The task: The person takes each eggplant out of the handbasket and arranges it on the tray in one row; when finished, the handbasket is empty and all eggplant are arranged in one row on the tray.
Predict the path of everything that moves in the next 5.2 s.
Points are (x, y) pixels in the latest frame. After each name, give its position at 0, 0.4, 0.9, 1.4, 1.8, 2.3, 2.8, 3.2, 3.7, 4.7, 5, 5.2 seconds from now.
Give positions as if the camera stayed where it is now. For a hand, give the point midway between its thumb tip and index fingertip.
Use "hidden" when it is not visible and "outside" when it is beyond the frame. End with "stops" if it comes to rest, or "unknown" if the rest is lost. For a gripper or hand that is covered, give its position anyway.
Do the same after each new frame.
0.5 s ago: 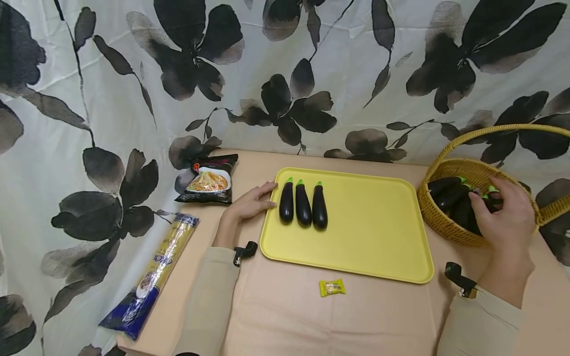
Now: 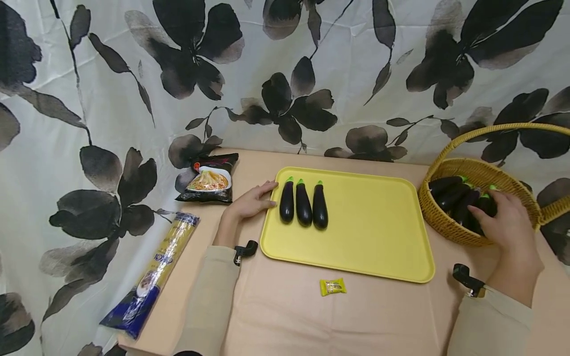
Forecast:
dark eggplant with green stem: (493, 202) (494, 202) (496, 199) (498, 202) (502, 194) (482, 193) (474, 194) (457, 195) (417, 193) (361, 198) (345, 204) (340, 207)
right hand: (486, 197) (491, 196) (493, 194) (493, 196) (503, 180) (485, 179) (475, 180) (455, 182) (414, 181) (361, 188) (344, 195) (339, 200)

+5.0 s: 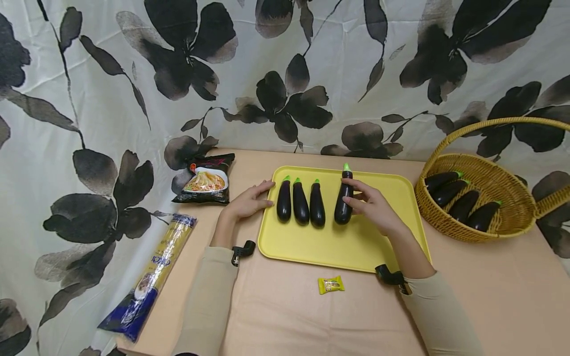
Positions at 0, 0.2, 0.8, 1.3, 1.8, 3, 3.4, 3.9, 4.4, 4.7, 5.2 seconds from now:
dark eggplant with green stem: (344, 197) (339, 201) (337, 207) (332, 206) stops
right hand: (342, 189) (336, 194) (331, 201) (327, 201) (330, 199) (388, 173) (426, 168) (463, 168) (477, 180) (478, 185) (470, 190)

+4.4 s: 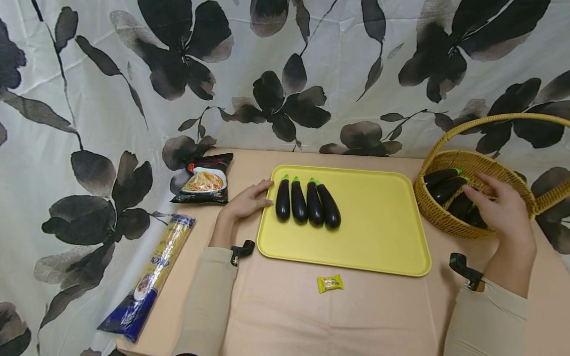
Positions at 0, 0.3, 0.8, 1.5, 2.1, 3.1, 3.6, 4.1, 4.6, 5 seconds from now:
long eggplant with purple-gray stem: (460, 205) (460, 205) (460, 205) (460, 202) (461, 200) (474, 192) (467, 184) (450, 186) (422, 182) (393, 182)
right hand: (476, 178) (477, 183) (468, 188) (467, 182) (461, 186) (488, 172) (484, 167) (457, 169) (425, 167) (393, 167)

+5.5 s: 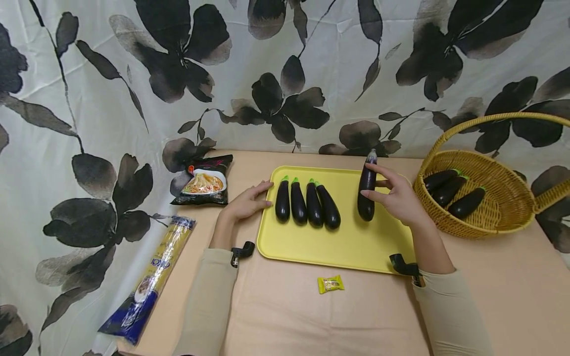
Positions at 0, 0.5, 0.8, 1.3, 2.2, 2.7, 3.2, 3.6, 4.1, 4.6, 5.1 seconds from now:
long eggplant with purple-gray stem: (367, 189) (354, 195) (351, 199) (348, 206) stops
right hand: (364, 177) (349, 186) (345, 192) (341, 198) (342, 197) (357, 182) (391, 169) (425, 164) (455, 165) (471, 175) (472, 185)

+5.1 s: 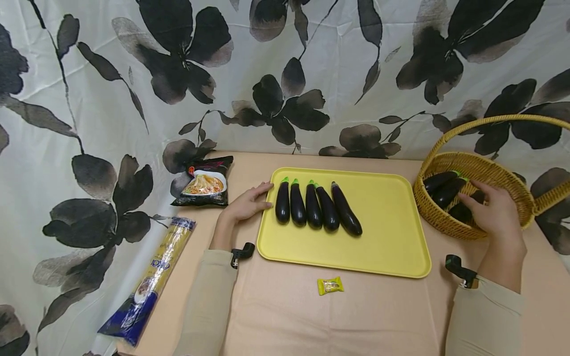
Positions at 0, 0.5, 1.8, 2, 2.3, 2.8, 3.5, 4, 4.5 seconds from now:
dark eggplant with green stem: (465, 207) (466, 206) (479, 188) (480, 181) (479, 175) (476, 171) (435, 176) (406, 179) (388, 185)
right hand: (472, 185) (470, 191) (477, 185) (478, 178) (473, 173) (471, 167) (435, 184) (406, 183) (386, 189)

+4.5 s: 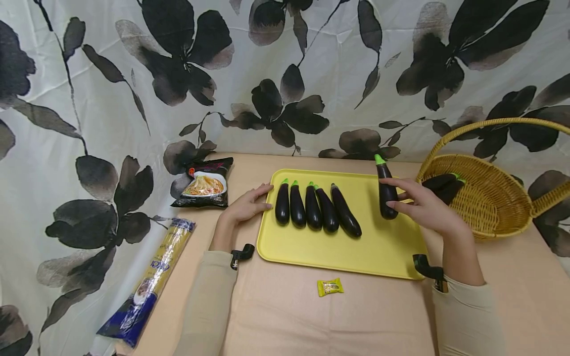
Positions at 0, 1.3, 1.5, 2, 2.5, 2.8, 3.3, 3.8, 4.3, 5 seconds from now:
dark eggplant with green stem: (387, 189) (361, 213) stops
right hand: (385, 192) (357, 211) (357, 211) (359, 210) (359, 209) (370, 195) (418, 175) (442, 176) (449, 182) (449, 182)

